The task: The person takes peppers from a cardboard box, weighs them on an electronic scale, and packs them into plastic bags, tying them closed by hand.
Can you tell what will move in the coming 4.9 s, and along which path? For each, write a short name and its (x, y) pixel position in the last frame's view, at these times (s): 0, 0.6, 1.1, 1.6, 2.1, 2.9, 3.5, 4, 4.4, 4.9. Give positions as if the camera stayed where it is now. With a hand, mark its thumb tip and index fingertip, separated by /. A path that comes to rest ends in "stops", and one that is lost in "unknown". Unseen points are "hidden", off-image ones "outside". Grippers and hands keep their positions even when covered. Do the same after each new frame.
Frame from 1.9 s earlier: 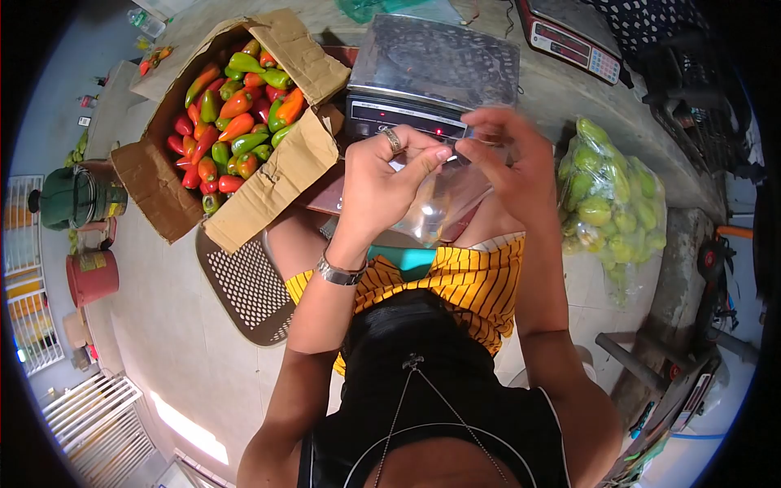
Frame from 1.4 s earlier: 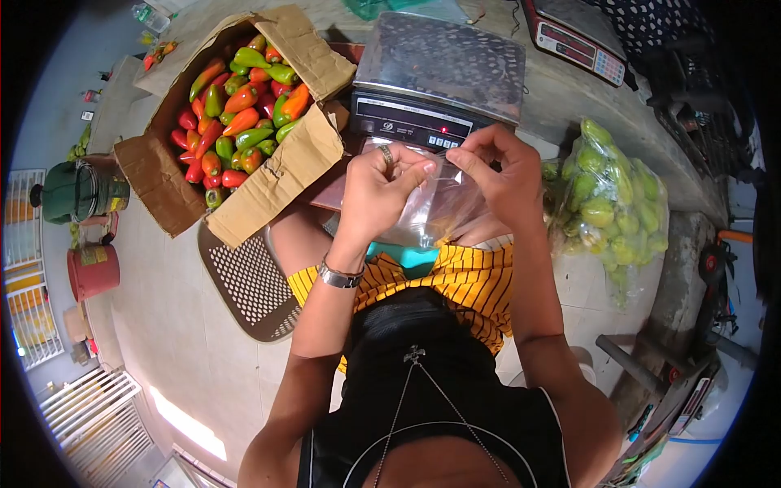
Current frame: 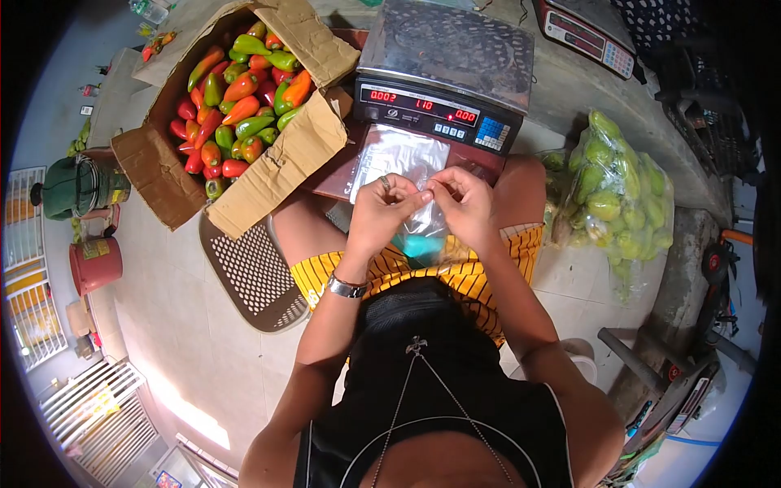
clear plastic bag: (427, 224) (412, 211) (410, 214) (411, 210) (401, 206) (408, 202) (368, 182) (338, 191) stops
orange pepper: (243, 110) (243, 110) (243, 110) (243, 110) (243, 110) (243, 110) (243, 110) (243, 110) (236, 105) (277, 55)
orange pepper: (242, 87) (242, 87) (242, 87) (242, 87) (242, 87) (242, 87) (242, 87) (242, 87) (247, 82) (290, 16)
left hand: (424, 196)/(419, 195) (374, 186)/(377, 186) (384, 193)/(385, 194) (405, 200)/(385, 204) (392, 206)/(379, 198) (389, 208)/(393, 198) (369, 207)/(353, 180) (344, 206)/(340, 187) stops
right hand: (431, 186)/(431, 183) (441, 193)/(446, 190) (420, 205)/(430, 206) (434, 189)/(441, 184) (431, 189)/(434, 173) (429, 183)/(432, 172) (387, 204)/(381, 173) (244, 116)/(229, 110) (238, 121)/(239, 92) (255, 65)/(273, 35)

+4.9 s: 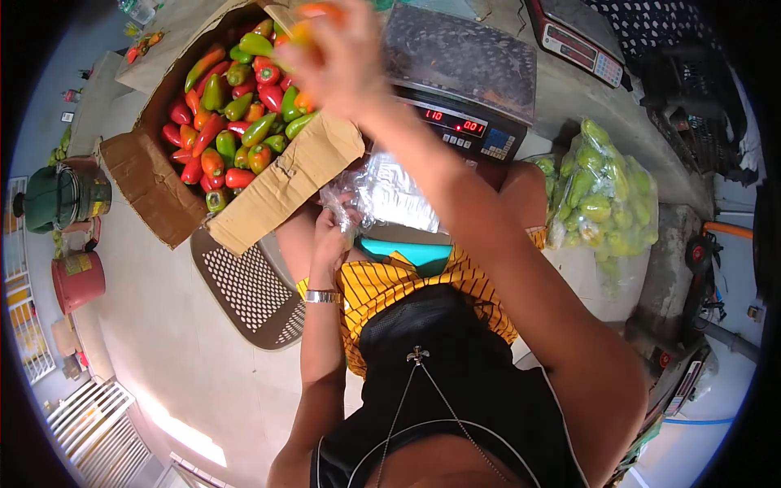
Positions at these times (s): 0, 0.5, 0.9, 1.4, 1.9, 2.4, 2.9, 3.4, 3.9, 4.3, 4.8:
orange pepper: (303, 55) (471, 60) (462, 62) (455, 63) (465, 70) stops
orange pepper: (317, 15) (484, 51) (475, 50) (467, 50) (479, 56) stops
green pepper: (259, 129) (259, 129) (259, 129) (259, 129) (259, 129) (262, 127) (275, 133) (280, 124) (283, 117) (498, 96) hidden
green-orange pepper: hidden hidden hidden hidden hidden hidden (276, 153) (278, 144) (280, 133) (491, 109) (550, 170)
right hand: (281, 64)/(303, 32) (459, 63)/(473, 51) (449, 65)/(461, 50) (435, 67)/(452, 44) (276, 159)/(246, 137) (251, 179)/(253, 143) (278, 174)/(273, 138) (277, 165)/(281, 127) (273, 155)/(285, 118) (473, 110)/(500, 99) (535, 161)/(552, 165)

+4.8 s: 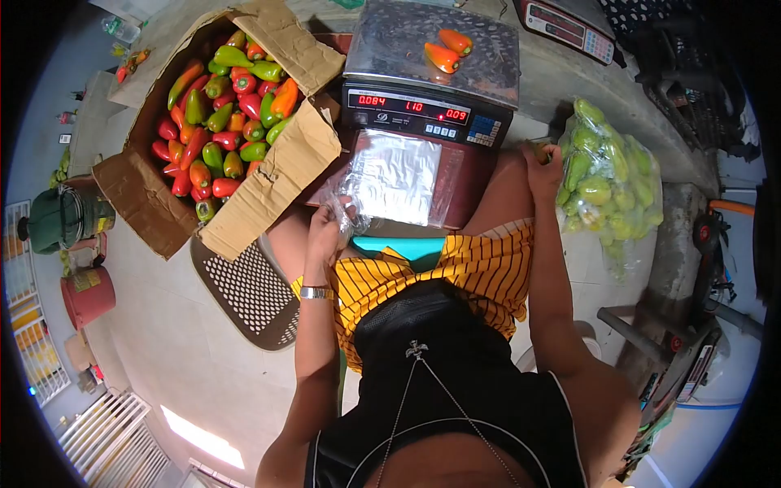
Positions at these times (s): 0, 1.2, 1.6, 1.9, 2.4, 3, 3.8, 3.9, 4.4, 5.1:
green-orange pepper: (543, 154) (534, 145) (533, 145) (533, 145) (534, 145) (482, 74) (481, 77) (481, 77) (480, 73) (483, 84)
right hand: (524, 145)/(543, 148) (519, 141)/(531, 139) (518, 141)/(531, 140) (518, 141)/(531, 139) (518, 140)/(531, 139) (467, 73)/(483, 60) (514, 142)/(536, 133) (513, 147)/(530, 142) (461, 76)/(487, 48) (474, 84)/(477, 64)

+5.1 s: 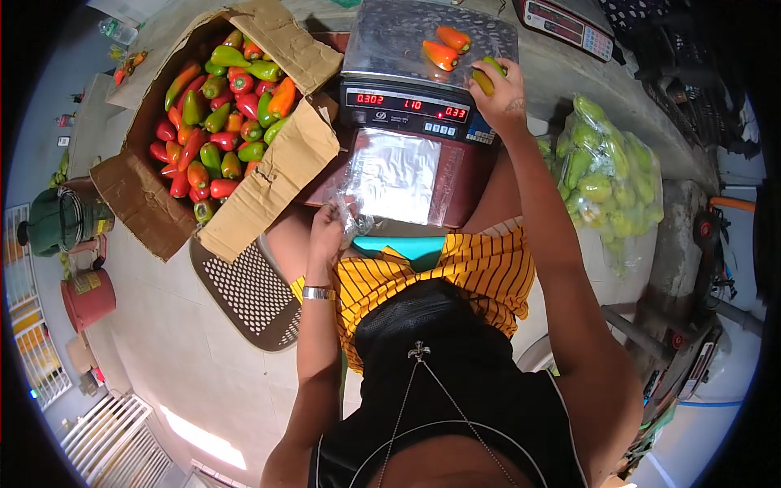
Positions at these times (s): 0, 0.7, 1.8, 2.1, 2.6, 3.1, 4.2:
orange pepper: (439, 55) (439, 55) (547, 154) (540, 166) (539, 164) (538, 162) (438, 182)
orange pepper: (453, 39) (453, 39) (543, 144) (538, 158) (535, 156) (534, 155) (455, 162)
green pepper: (494, 67) (398, 145) stops
green-orange pepper: (482, 82) (407, 163) stops
right hand: (473, 81)/(476, 62) (395, 163)/(394, 131) (531, 153)/(550, 145) (525, 161)/(544, 159) (522, 158)/(541, 155) (520, 160)/(541, 154) (541, 94)/(535, 102)

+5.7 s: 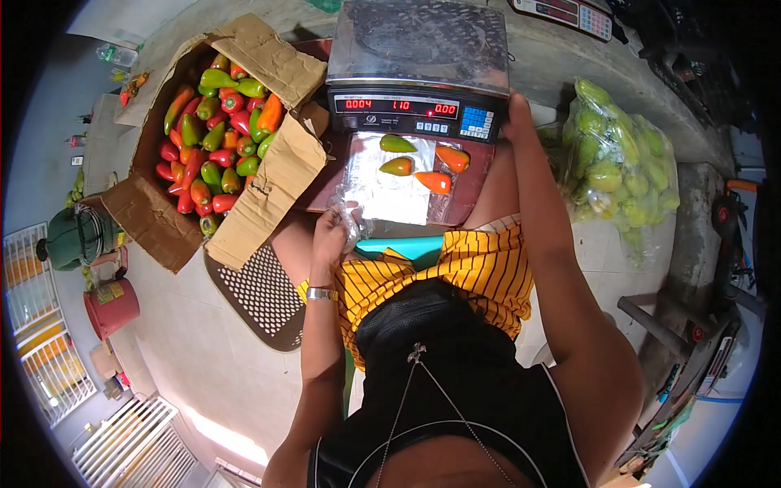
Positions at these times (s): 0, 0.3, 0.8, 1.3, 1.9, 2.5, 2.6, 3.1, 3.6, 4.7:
right hand: (500, 82)/(488, 79) (502, 85)/(489, 78) (501, 83)/(490, 81) (501, 80)/(491, 82) (513, 107)/(516, 109) (505, 116)/(507, 114) (505, 117)/(508, 115) (504, 118)/(507, 117) (505, 117)/(507, 116) (508, 113)/(511, 107)

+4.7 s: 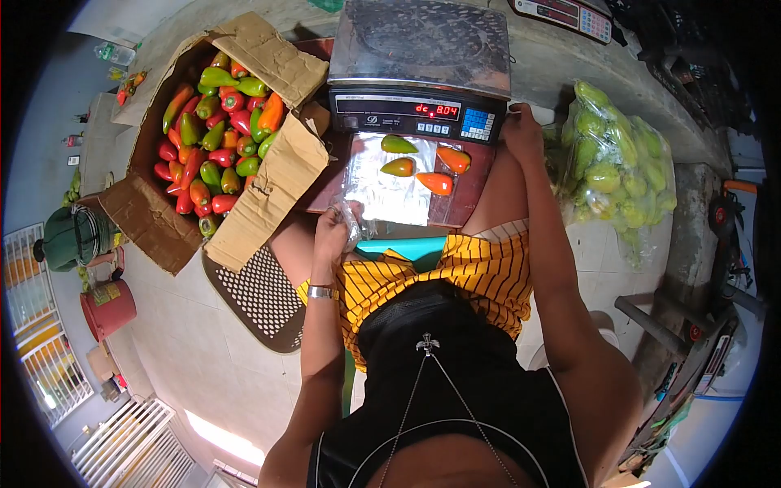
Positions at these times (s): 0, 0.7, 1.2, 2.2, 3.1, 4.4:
right hand: (509, 115)/(511, 108) (474, 124)/(504, 103) (470, 124)/(508, 110) (477, 130)/(508, 103) (476, 131)/(509, 103) (472, 124)/(504, 104)

